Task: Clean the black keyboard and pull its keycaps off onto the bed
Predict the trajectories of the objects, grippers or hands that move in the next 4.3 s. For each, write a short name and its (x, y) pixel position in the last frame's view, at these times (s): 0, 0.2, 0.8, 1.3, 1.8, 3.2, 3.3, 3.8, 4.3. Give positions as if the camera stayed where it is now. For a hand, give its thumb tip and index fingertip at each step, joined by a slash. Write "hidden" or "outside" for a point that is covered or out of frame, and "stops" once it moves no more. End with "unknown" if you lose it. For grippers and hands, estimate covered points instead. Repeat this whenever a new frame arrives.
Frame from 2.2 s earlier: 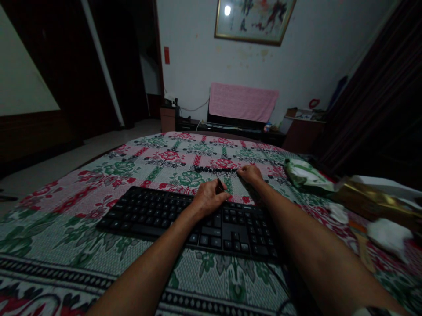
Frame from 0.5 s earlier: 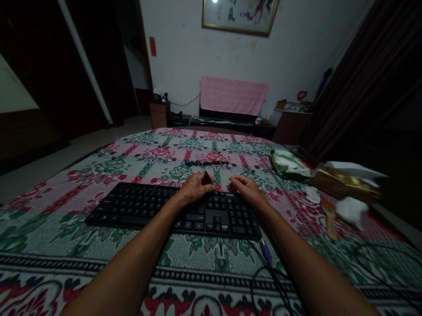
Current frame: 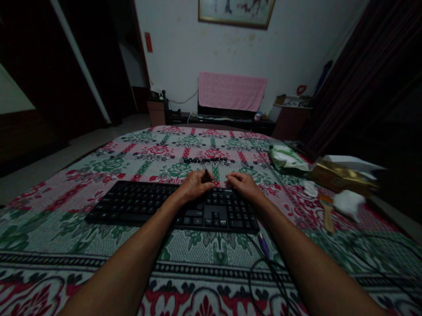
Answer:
black keycap: hidden hidden hidden hidden (216, 185) (230, 162) (231, 161) stops
right hand: (227, 177)/(226, 179) (227, 177)/(226, 180) (227, 178)/(225, 179) (225, 181)/(222, 182) (219, 187)/(214, 186) (232, 164)/(231, 164) (232, 161)/(232, 162) (229, 159)/(232, 160) (229, 159)/(232, 161)

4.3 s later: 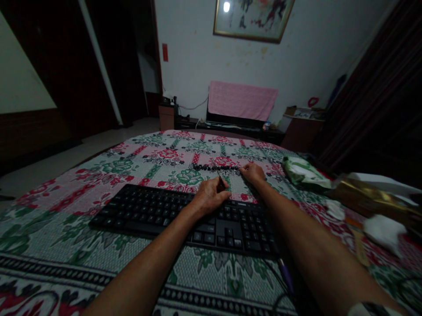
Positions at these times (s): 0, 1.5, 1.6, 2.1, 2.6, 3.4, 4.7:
black wire keycap puller: (221, 183) (225, 187) (226, 187) (230, 189) (229, 188) (224, 184) (223, 183)
black keycap: hidden hidden hidden hidden hidden (235, 199) (247, 175)
left hand: (230, 194)/(228, 189) (234, 198)/(233, 193) (233, 198)/(233, 193) (236, 200)/(236, 195) (235, 196)/(234, 191) (232, 194)/(231, 189) (232, 192)/(230, 188)
right hand: (241, 169)/(243, 171) (241, 194)/(236, 192) (241, 194)/(236, 193) (242, 193)/(235, 193) (243, 193)/(235, 192) (237, 202)/(234, 201) (247, 176)/(246, 177)

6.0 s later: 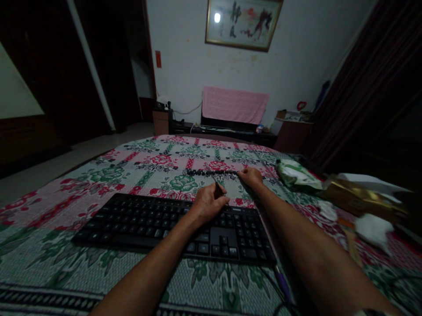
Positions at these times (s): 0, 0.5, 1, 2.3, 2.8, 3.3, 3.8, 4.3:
black wire keycap puller: (218, 190) (218, 190) (217, 190) (189, 179) (189, 178) (187, 176) (186, 177) (182, 174)
black keycap: hidden hidden hidden (200, 172) (200, 172) (198, 173) (199, 171) (192, 172)
left hand: (227, 198)/(225, 194) (227, 199)/(226, 194) (227, 198)/(225, 194) (192, 189)/(193, 186) (192, 189)/(193, 186) (192, 186)/(191, 183) stops
right hand: (239, 173)/(241, 175) (243, 176)/(242, 176) (248, 187)/(245, 185) (210, 175)/(203, 177) (209, 175)/(203, 177) (204, 176)/(197, 178) (207, 173)/(200, 174) (197, 174)/(191, 170)

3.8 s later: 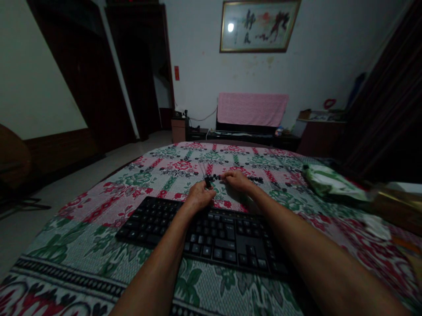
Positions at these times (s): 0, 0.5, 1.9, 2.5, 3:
black keycap: (220, 177) (212, 178) stops
right hand: (228, 179)/(220, 180) (217, 180)/(212, 176) (212, 178)/(209, 175) (211, 179)/(207, 178) (215, 176)/(210, 170)

